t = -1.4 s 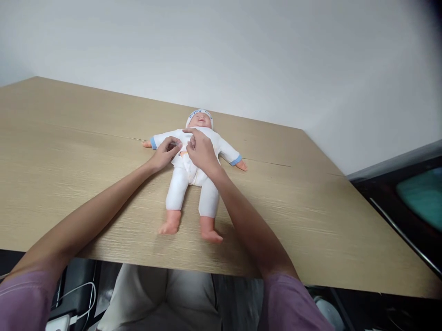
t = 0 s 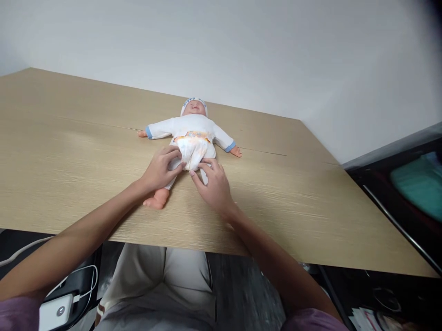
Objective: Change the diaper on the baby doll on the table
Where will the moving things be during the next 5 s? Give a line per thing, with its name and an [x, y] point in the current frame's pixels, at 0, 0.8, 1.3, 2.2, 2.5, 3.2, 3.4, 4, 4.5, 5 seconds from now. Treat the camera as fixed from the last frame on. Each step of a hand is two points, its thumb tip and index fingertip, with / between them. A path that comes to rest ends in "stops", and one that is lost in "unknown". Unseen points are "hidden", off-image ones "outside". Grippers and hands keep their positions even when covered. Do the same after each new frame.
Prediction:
baby doll in white outfit: [192, 143] [192, 143] [192, 143] [192, 143] [191, 144] [202, 161] [212, 221] outside outside outside
white diaper with orange print: [192, 151] [191, 154] [190, 155] [190, 153] [191, 154] [208, 175] [241, 264] outside outside outside
left hand: [185, 164]/[182, 165] [187, 162]/[177, 158] [188, 163]/[180, 164] [175, 156]/[173, 155] [165, 140]/[160, 131] [171, 149]/[159, 144] [155, 235]/[147, 215] outside outside outside
right hand: [192, 172]/[192, 169] [199, 164]/[205, 166] [197, 166]/[200, 169] [205, 170]/[204, 167] [221, 147]/[228, 138] [221, 150]/[221, 146] [240, 190]/[234, 179] [199, 294]/[194, 285] [206, 313]/[203, 317] outside/[195, 305]

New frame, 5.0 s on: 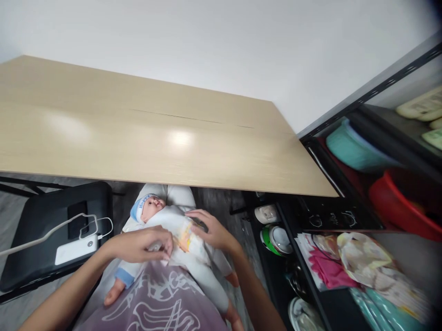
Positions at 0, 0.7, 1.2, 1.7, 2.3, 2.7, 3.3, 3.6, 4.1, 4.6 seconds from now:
baby doll in white outfit: [174, 239] [174, 247] [170, 239] [169, 245] [170, 243] [163, 248] [195, 222] [196, 189] [185, 151] [185, 128]
white diaper with orange print: [192, 245] [225, 274] [199, 228] [181, 195] [181, 191] [181, 191] [181, 191] [181, 191] [181, 191] hidden
left hand: [173, 258]/[171, 258] [217, 260]/[212, 247] [207, 242]/[214, 225] [197, 269]/[208, 248] [178, 252]/[186, 240] [132, 260]/[125, 243] [156, 207]/[157, 183] [161, 172]/[157, 163] [164, 137]/[157, 131] [164, 113]/[156, 110]
right hand: [191, 227]/[186, 217] [208, 272]/[209, 273] unknown

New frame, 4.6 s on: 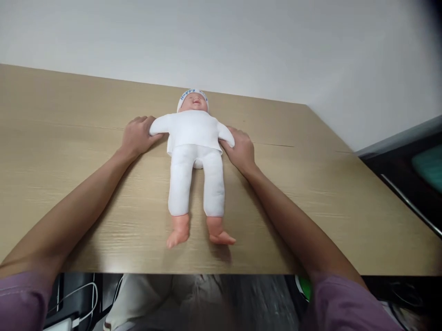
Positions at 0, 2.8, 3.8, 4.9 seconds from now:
baby doll in white outfit: [195, 150] [194, 142] [194, 142] [189, 125]
white diaper with orange print: hidden [193, 307] [189, 260] [190, 198]
left hand: [165, 133]/[155, 128] outside/[186, 282] [182, 192]/[215, 188] [220, 132]/[228, 109]
right hand: [220, 137]/[223, 128] outside/[248, 304] [176, 255]/[180, 219] unknown

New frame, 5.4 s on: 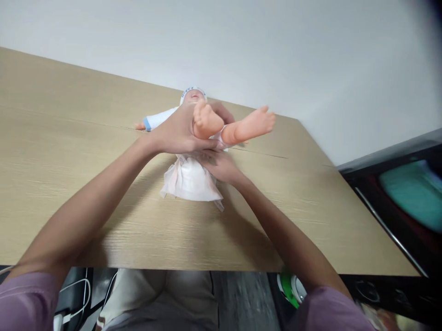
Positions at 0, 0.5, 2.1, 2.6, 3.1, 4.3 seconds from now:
baby doll in white outfit: [200, 127] [205, 143] [211, 145] [211, 145] [211, 145] [194, 156]
white diaper with orange print: [193, 177] [196, 187] [196, 169] [193, 135] [190, 157] [188, 161]
left hand: [224, 149]/[231, 133] [194, 174]/[193, 161] [180, 169]/[176, 169] [189, 107]/[180, 116] [182, 129]/[175, 139] [215, 164]/[212, 145]

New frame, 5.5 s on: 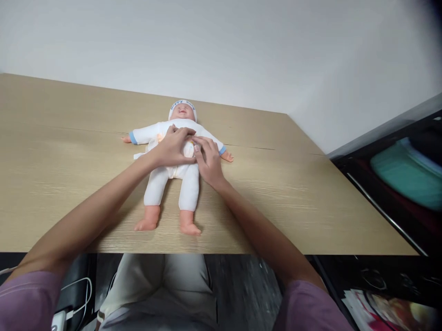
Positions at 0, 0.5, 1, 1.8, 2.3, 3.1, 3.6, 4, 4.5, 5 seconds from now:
left hand: [197, 159]/[197, 137] [163, 139]/[157, 144] [154, 138]/[150, 145] [152, 136]/[142, 146] [165, 129]/[165, 132] [163, 149]/[162, 152] [180, 175]/[165, 175] [177, 174]/[169, 175] [176, 174]/[166, 167] [174, 176]/[163, 164]
right hand: [196, 147]/[190, 140] [196, 152]/[188, 138] [198, 152]/[189, 140] [157, 149]/[159, 140] [165, 137]/[161, 124] [181, 158]/[173, 159] [182, 177]/[186, 176] [183, 176]/[182, 176] [182, 175]/[190, 169] [186, 174]/[194, 172]

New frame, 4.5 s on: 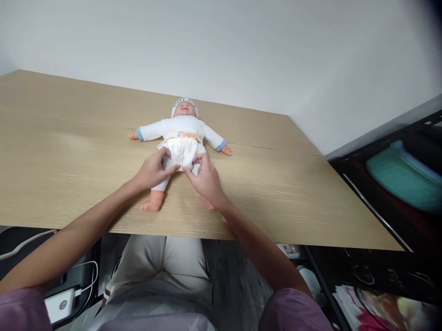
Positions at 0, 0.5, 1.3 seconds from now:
left hand: [180, 167]/[170, 160] [177, 168]/[167, 158] [175, 157]/[172, 161]

